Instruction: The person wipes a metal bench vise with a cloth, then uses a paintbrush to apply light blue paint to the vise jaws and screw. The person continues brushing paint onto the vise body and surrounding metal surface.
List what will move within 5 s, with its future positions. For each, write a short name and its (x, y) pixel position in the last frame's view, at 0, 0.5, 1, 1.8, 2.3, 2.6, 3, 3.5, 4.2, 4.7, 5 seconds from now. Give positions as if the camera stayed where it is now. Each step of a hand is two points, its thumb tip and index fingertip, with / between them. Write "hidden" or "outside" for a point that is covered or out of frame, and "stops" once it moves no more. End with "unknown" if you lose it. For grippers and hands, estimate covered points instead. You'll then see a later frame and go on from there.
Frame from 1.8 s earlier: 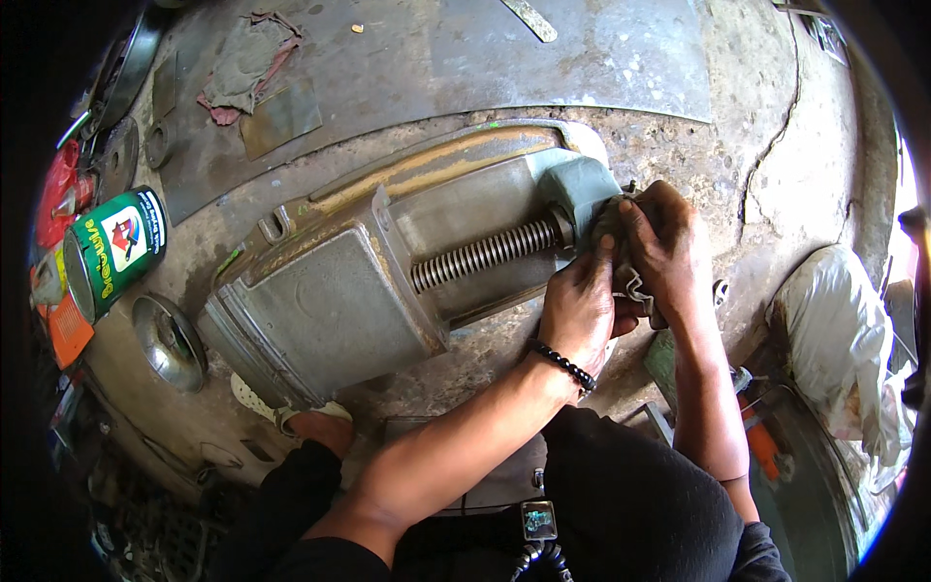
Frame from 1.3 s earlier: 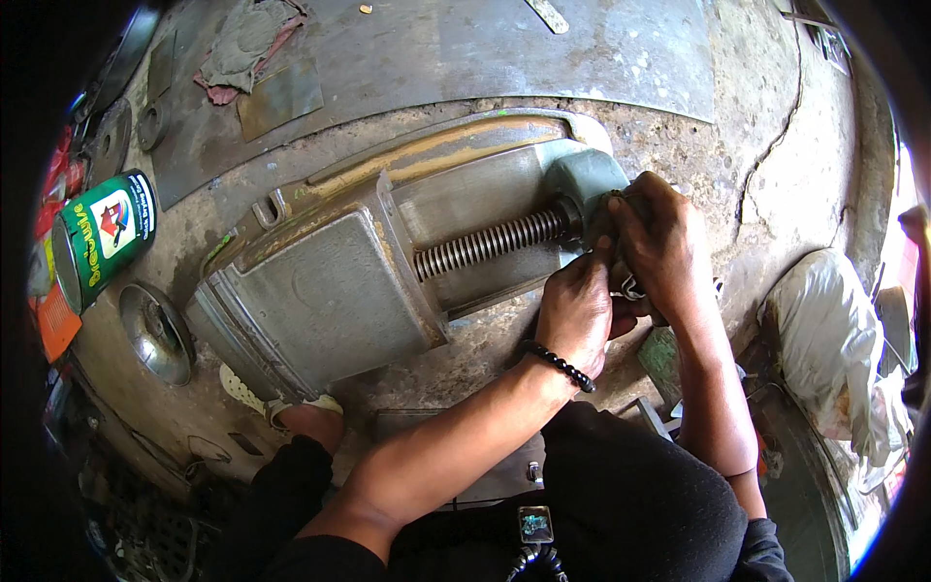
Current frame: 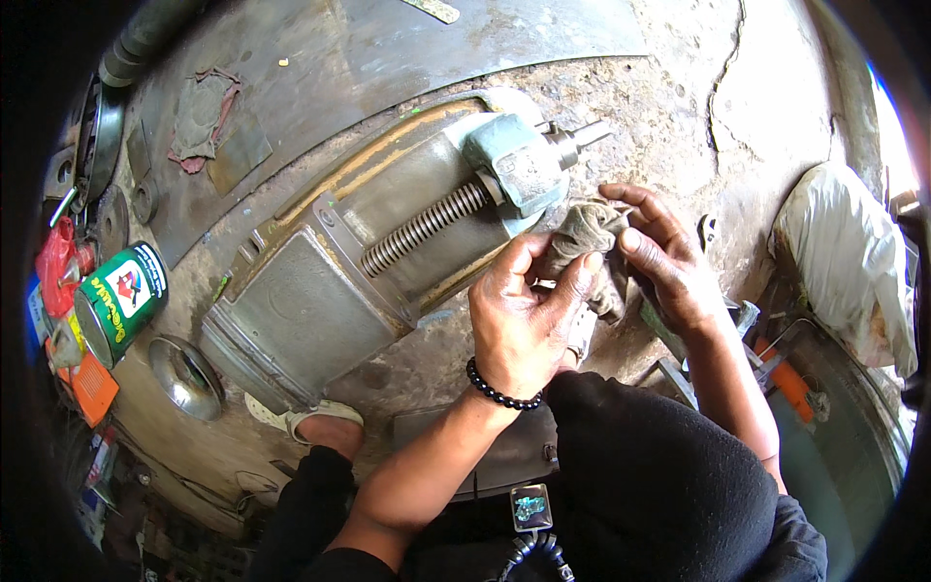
dirty grey-beige cloth: (588, 244) (580, 255) (567, 174) (528, 170) (556, 178) (544, 164) (508, 210) (521, 176) (604, 249) (603, 302) (596, 342)
left hand: (589, 263)/(573, 241) (573, 261)/(554, 245) (576, 256)/(534, 191) (542, 247)/(530, 197) (586, 291)/(558, 237) (573, 250)/(546, 194) (567, 300)/(544, 242) (586, 319)/(581, 277) (532, 383)/(545, 363) outside/(327, 573) (410, 578)/(367, 539)
right hand: (614, 246)/(597, 196) (600, 256)/(594, 216) (556, 176)/(567, 160) (520, 164)/(536, 161) (550, 184)/(559, 170) (541, 159)/(552, 149) (508, 208)/(517, 199) (528, 181)/(532, 167) (598, 233)/(600, 223) (598, 293)/(607, 286) (588, 339)/(585, 320)

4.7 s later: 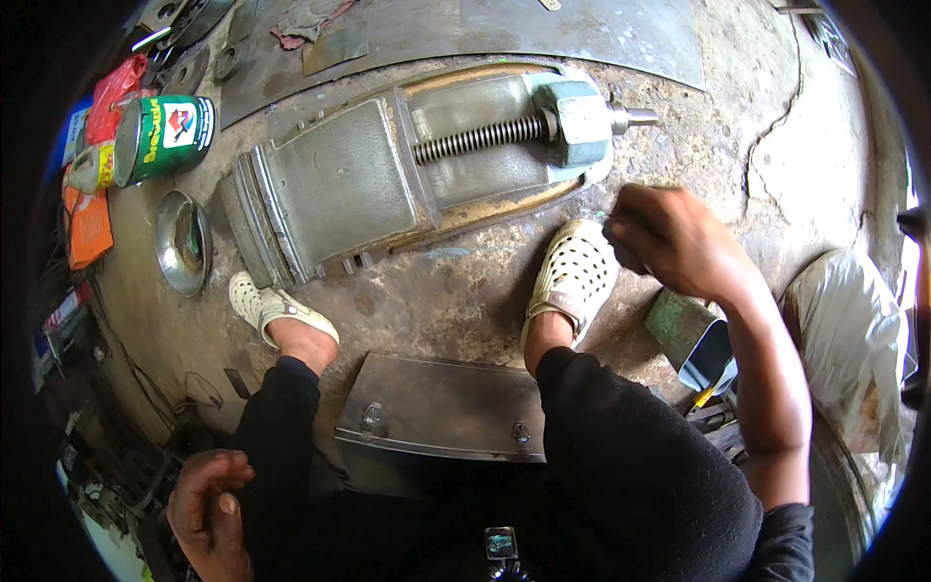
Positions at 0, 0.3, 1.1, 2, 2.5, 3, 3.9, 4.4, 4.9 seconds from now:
dirty grey-beige cloth: (626, 244) (609, 289) (588, 285) (463, 263) (530, 276) (546, 269) (535, 220) (528, 190) (551, 129)
left hand: (234, 476)/(226, 436) (319, 487)/(291, 417) (288, 450)/(269, 390) (447, 285)/(413, 237) (481, 256)/(474, 233) (548, 282)/(527, 221) (560, 192)/(553, 180) (573, 172)/(546, 157) (567, 131)/(562, 116)
right hand: (624, 230)/(632, 233) (603, 279)/(602, 269) (587, 289)/(582, 256) (485, 294)/(459, 214) (582, 273)/(569, 259) (579, 214)/(572, 219) (565, 206)/(544, 209) (543, 180)/(534, 179) (533, 205)/(519, 213)

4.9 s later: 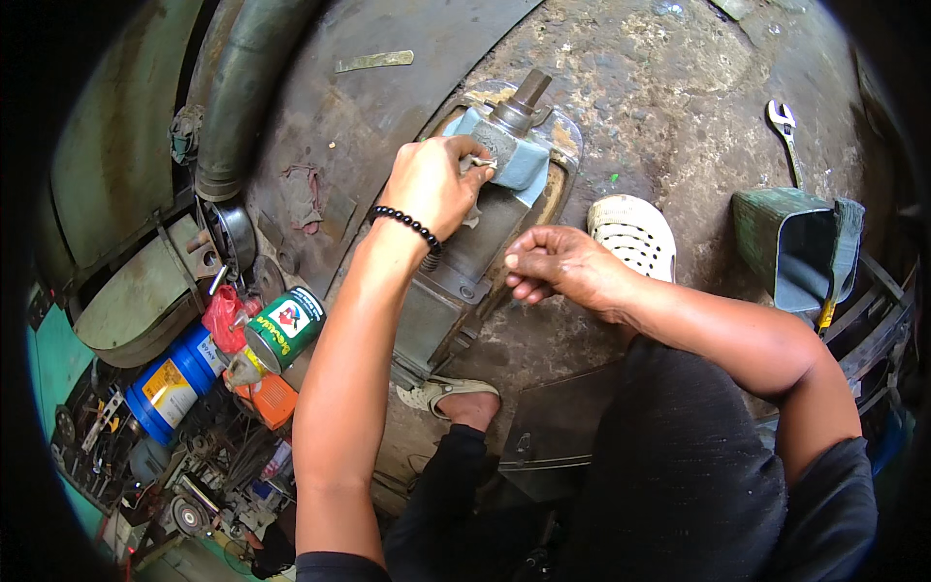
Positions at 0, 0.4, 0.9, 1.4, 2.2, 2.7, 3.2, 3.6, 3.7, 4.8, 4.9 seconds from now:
dirty grey-beige cloth: (474, 182) (485, 165) (492, 163) (495, 154) (405, 177) (486, 384) (403, 474) (397, 468) (392, 475) (407, 556) (411, 556)
left hand: (484, 173)/(476, 159) (494, 166)/(483, 153) (497, 167)/(483, 154) (504, 156)/(489, 144) (412, 144)/(399, 148) (500, 364)/(487, 353) (420, 475)/(401, 451) (414, 472)/(394, 442) (410, 482)/(384, 452) (425, 557)/(390, 537) (425, 557)/(391, 538)
right hand: (504, 258)/(509, 264) (529, 237)/(531, 243) (551, 231)/(551, 232) (567, 223)/(567, 223) (598, 200)/(597, 207) (615, 197)/(611, 203) (588, 250)/(582, 224) (579, 274)/(567, 242) (578, 279)/(566, 246) (820, 264)/(821, 227) (824, 300)/(826, 262)

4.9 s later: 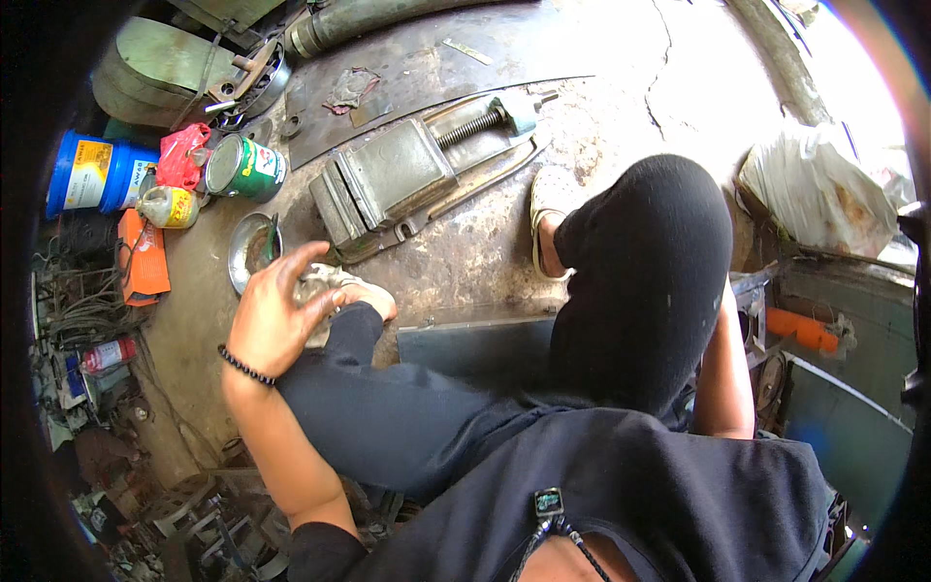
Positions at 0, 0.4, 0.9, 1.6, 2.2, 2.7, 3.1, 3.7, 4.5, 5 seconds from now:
dirty grey-beige cloth: (316, 295) (308, 291) (262, 297) (222, 327) (272, 371) (300, 393) (312, 401) (337, 392) (286, 418) (424, 435)
left hand: (337, 298)/(321, 249) (328, 300)/(311, 256) (284, 291)/(266, 258) (232, 320)/(215, 304) (270, 384)/(265, 387) (273, 398)/(274, 400) (272, 385)/(282, 401) (331, 389)/(336, 396) (291, 431)/(294, 431) (348, 435)/(353, 442)
right hand: (681, 235)/(681, 219) (711, 261)/(719, 253) (694, 256)/(699, 250) (686, 253)/(688, 242) (605, 229)/(607, 215) (392, 333)/(388, 314) (366, 351)/(363, 332) (369, 344)/(364, 325) (622, 245)/(616, 219) (710, 226)/(711, 210)

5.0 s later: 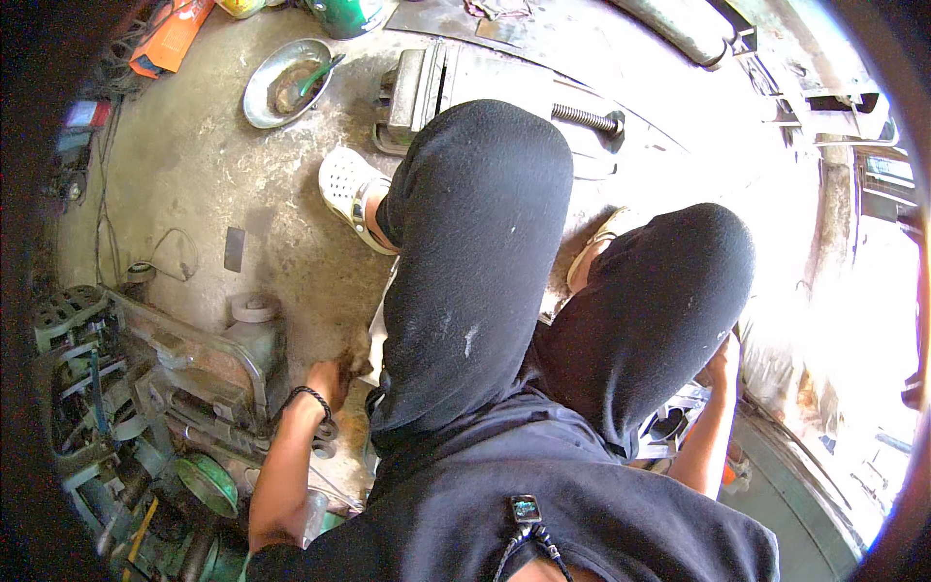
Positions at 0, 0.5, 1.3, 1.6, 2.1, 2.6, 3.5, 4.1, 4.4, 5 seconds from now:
dirty grey-beige cloth: (354, 364) (216, 303) (136, 267) (156, 279) (155, 280) (182, 223) (364, 194) (234, 289) stops
left hand: (275, 325)/(275, 335) (242, 333)/(248, 334) (186, 291)/(180, 296) (181, 300)/(178, 308) (188, 305)/(179, 308) (172, 209)/(170, 187) (180, 219)/(166, 191) (585, 318)/(599, 287) (620, 243)/(631, 220) (599, 236)/(608, 210)
right hand: (706, 334)/(712, 322) (707, 334)/(716, 319) (748, 381)/(757, 377) (744, 388)/(753, 384) (753, 393)/(762, 388) (735, 364)/(744, 356) (703, 343)/(711, 337) (678, 323)/(680, 329) (673, 323)/(673, 335) (696, 358)/(698, 348)

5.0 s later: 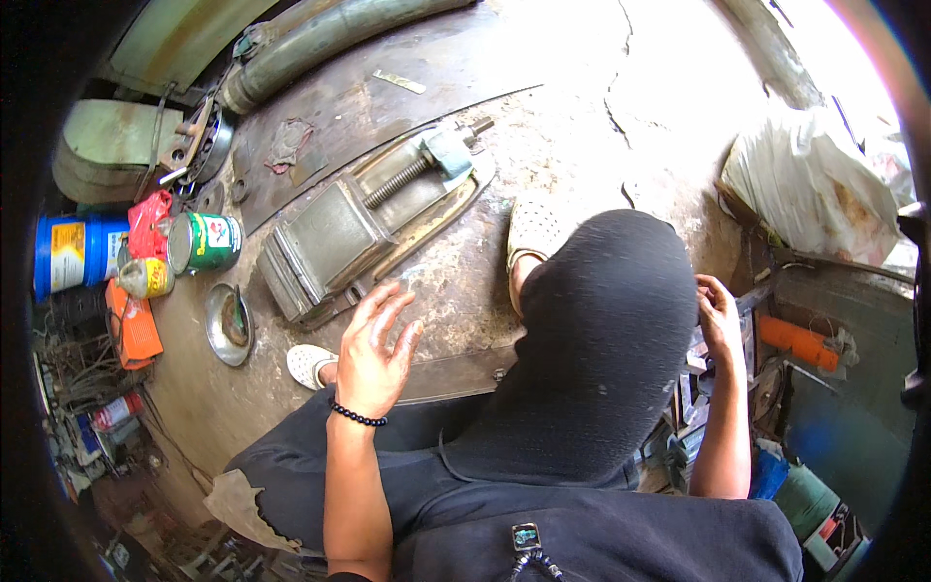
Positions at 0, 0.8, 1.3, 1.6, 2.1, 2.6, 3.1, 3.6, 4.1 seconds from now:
left hand: (417, 327)/(409, 295) (423, 340)/(415, 312) (435, 335)/(425, 309) (431, 336)/(423, 318) (406, 289)/(400, 281) (411, 182)/(396, 165) (425, 182)/(407, 166) (419, 185)/(406, 175) (417, 187)/(412, 182)
right hand: (691, 292)/(688, 279) (671, 275)/(675, 267) (721, 290)/(726, 275) (728, 304)/(732, 292) (708, 291)/(713, 284) (690, 276)/(696, 271) (679, 276)/(686, 268) (686, 280)/(693, 271) (698, 283)/(706, 275)

